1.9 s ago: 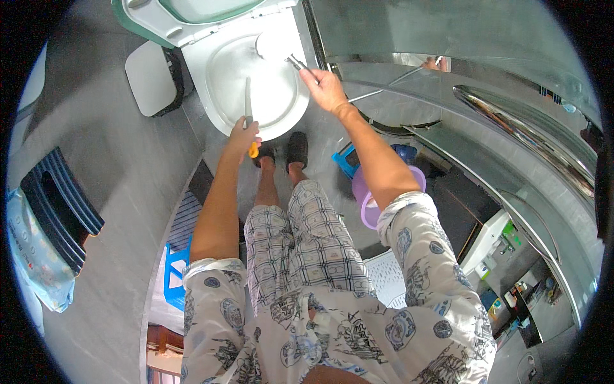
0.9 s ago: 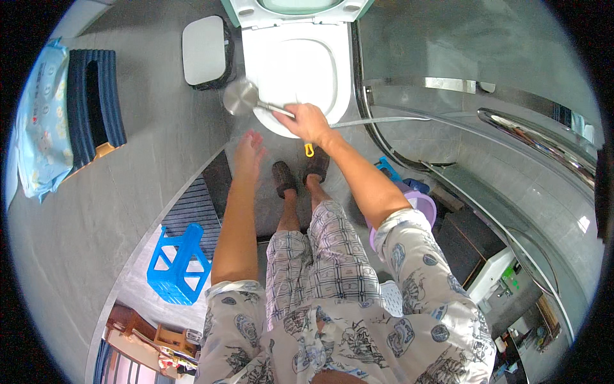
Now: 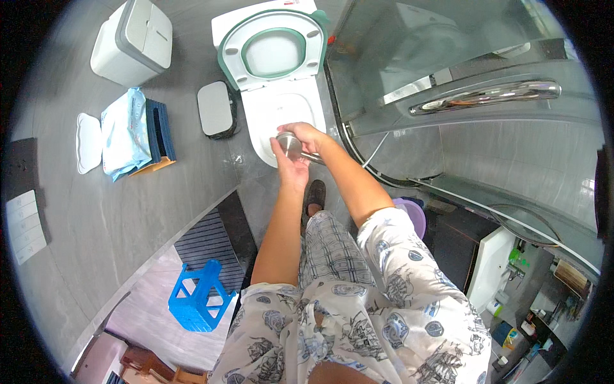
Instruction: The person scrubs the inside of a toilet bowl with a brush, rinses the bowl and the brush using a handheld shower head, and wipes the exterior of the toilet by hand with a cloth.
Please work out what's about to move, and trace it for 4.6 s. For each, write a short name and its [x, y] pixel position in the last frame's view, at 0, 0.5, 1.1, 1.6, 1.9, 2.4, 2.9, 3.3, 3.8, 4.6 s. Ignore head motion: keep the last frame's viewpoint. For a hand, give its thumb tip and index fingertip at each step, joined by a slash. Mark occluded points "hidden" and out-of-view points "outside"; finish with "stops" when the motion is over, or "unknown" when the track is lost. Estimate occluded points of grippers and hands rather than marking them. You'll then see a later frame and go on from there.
chrome handheld shower head: [292, 147] [286, 132] [285, 110] [279, 119] [290, 129] [277, 123] [346, 126] [507, 162] hidden hidden
left hand: [272, 140]/[288, 137] [261, 122]/[280, 120] [268, 95]/[286, 101] [258, 109]/[282, 111] [263, 105]/[281, 109] [260, 111]/[280, 114] [326, 118]/[341, 121] [284, 125]/[288, 123] [284, 130]/[285, 130] [552, 134]/[553, 128]
right hand: [289, 119]/[283, 127] [439, 153]/[435, 147] unknown

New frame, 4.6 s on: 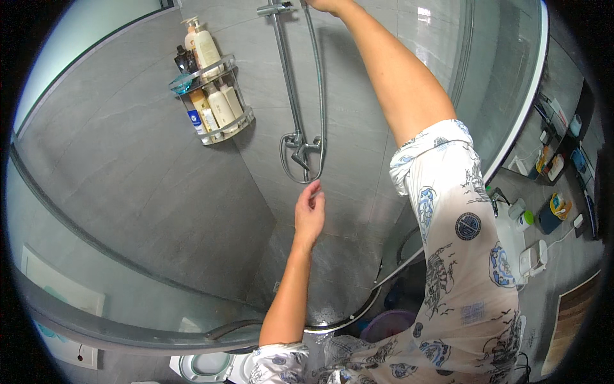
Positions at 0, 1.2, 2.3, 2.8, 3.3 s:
left hand: [322, 194]/[320, 183] [301, 274]/[305, 272] [295, 304]/[299, 300] [304, 321]/[308, 318] [292, 341]/[296, 341]
right hand: outside outside [285, 1]/[283, 0] [289, 2]/outside [310, 11]/outside

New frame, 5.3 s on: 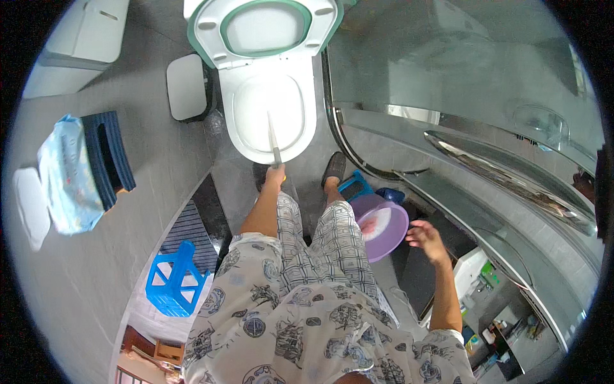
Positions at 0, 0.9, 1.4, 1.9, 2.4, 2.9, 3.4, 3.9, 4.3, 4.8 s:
toilet brush with yellow-tipped handle: [273, 142] [262, 148] [258, 144] [274, 137] [272, 122] [276, 122] [277, 119] [273, 116] [282, 117] [284, 116]
left hand: [284, 158]/[279, 164] [259, 175]/[265, 176] [263, 180]/[270, 185] [273, 164]/[281, 169] [277, 144]/[276, 153] [282, 148]/[276, 152] [284, 147]/[278, 151] [286, 141]/[276, 142] [296, 154]/[283, 140] [293, 149]/[284, 137]
right hand: [418, 226]/[415, 220] [337, 172]/[332, 165] outside outside outside outside outside outside outside [334, 189]/[331, 190]

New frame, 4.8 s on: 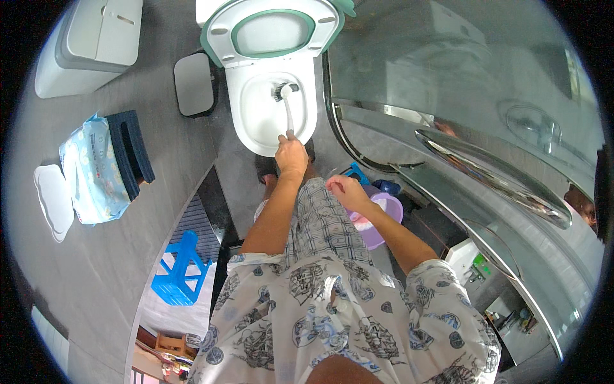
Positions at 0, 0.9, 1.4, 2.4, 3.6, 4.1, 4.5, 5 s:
toilet brush with yellow-tipped handle: [289, 115] [245, 135] [256, 150] [271, 160] [408, 190] [428, 163] [444, 142] [461, 121]
left hand: [297, 146]/[289, 134] [242, 166]/[241, 156] [257, 171]/[256, 169] [261, 188]/[267, 190] [377, 212]/[374, 204] [410, 177]/[408, 179] [433, 152]/[432, 155] [455, 130]/[451, 136]
right hand: [335, 183]/[331, 185] [339, 174]/[334, 172] [377, 210]/[372, 209] [384, 218]/[380, 216] [361, 248]/[358, 245] [379, 228]/[376, 226] [455, 207]/[455, 201] [583, 217]/[584, 215]

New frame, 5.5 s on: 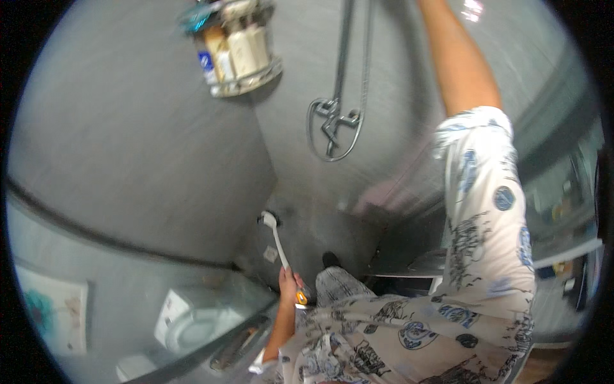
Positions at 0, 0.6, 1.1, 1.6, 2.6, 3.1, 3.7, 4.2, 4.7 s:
chrome handheld shower head: [328, 41] [286, 184] [276, 229] [270, 235] [270, 240] [270, 233] [284, 187] [280, 189] [278, 180]
toilet brush with yellow-tipped handle: [283, 256] [289, 243] [297, 249] [284, 242] [282, 250] [285, 239] [276, 239] [274, 235] [274, 231]
left hand: [290, 266]/[291, 268] [293, 250]/[294, 245] [288, 236]/[295, 239] [285, 228]/[293, 234] [286, 237]/[293, 244] [293, 232]/[299, 240] [282, 253]/[275, 248] stops
right hand: outside [329, 76]/[337, 62] [296, 241]/[295, 235] [321, 135]/[319, 128] [335, 158]/[331, 161] [299, 239]/[300, 238] [300, 203]/[309, 211] [298, 203]/[309, 209] [296, 193]/[305, 198]

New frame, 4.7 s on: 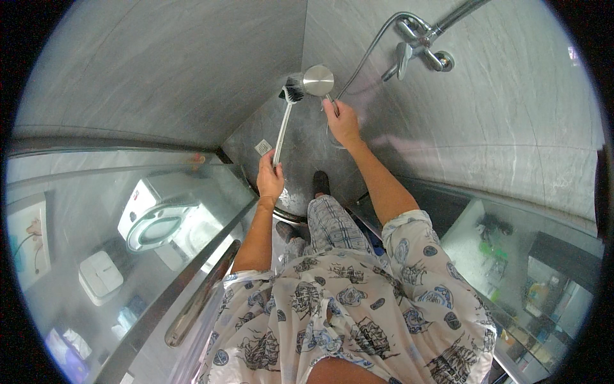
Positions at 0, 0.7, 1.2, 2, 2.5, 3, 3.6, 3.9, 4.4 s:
chrome handheld shower head: [319, 83] [309, 82] [302, 82] [295, 69] [268, 119] [264, 114] [270, 133] [324, 53] hidden
toilet brush with yellow-tipped handle: [282, 133] [279, 131] [276, 130] [276, 136] [283, 124] [280, 124] [285, 142] [275, 141] [244, 146]
chrome shower faucet lever: [403, 60] [403, 60] [403, 60] [403, 60] [403, 60] [418, 55] [423, 62] stops
left hand: [280, 164]/[274, 151] [276, 163]/[272, 148] [271, 163]/[268, 145] [275, 133]/[283, 130] [279, 110]/[295, 120] [287, 110]/[289, 113] [294, 128]/[294, 133] [281, 140]/[286, 147] [242, 140]/[249, 145]
right hand: [328, 102]/[333, 109] [319, 100]/[329, 110] [315, 100]/[326, 108] [307, 88]/[319, 94] [296, 128]/[299, 120] [363, 72]/[360, 71] [307, 144]/[313, 140] [359, 89]/[369, 92] unknown

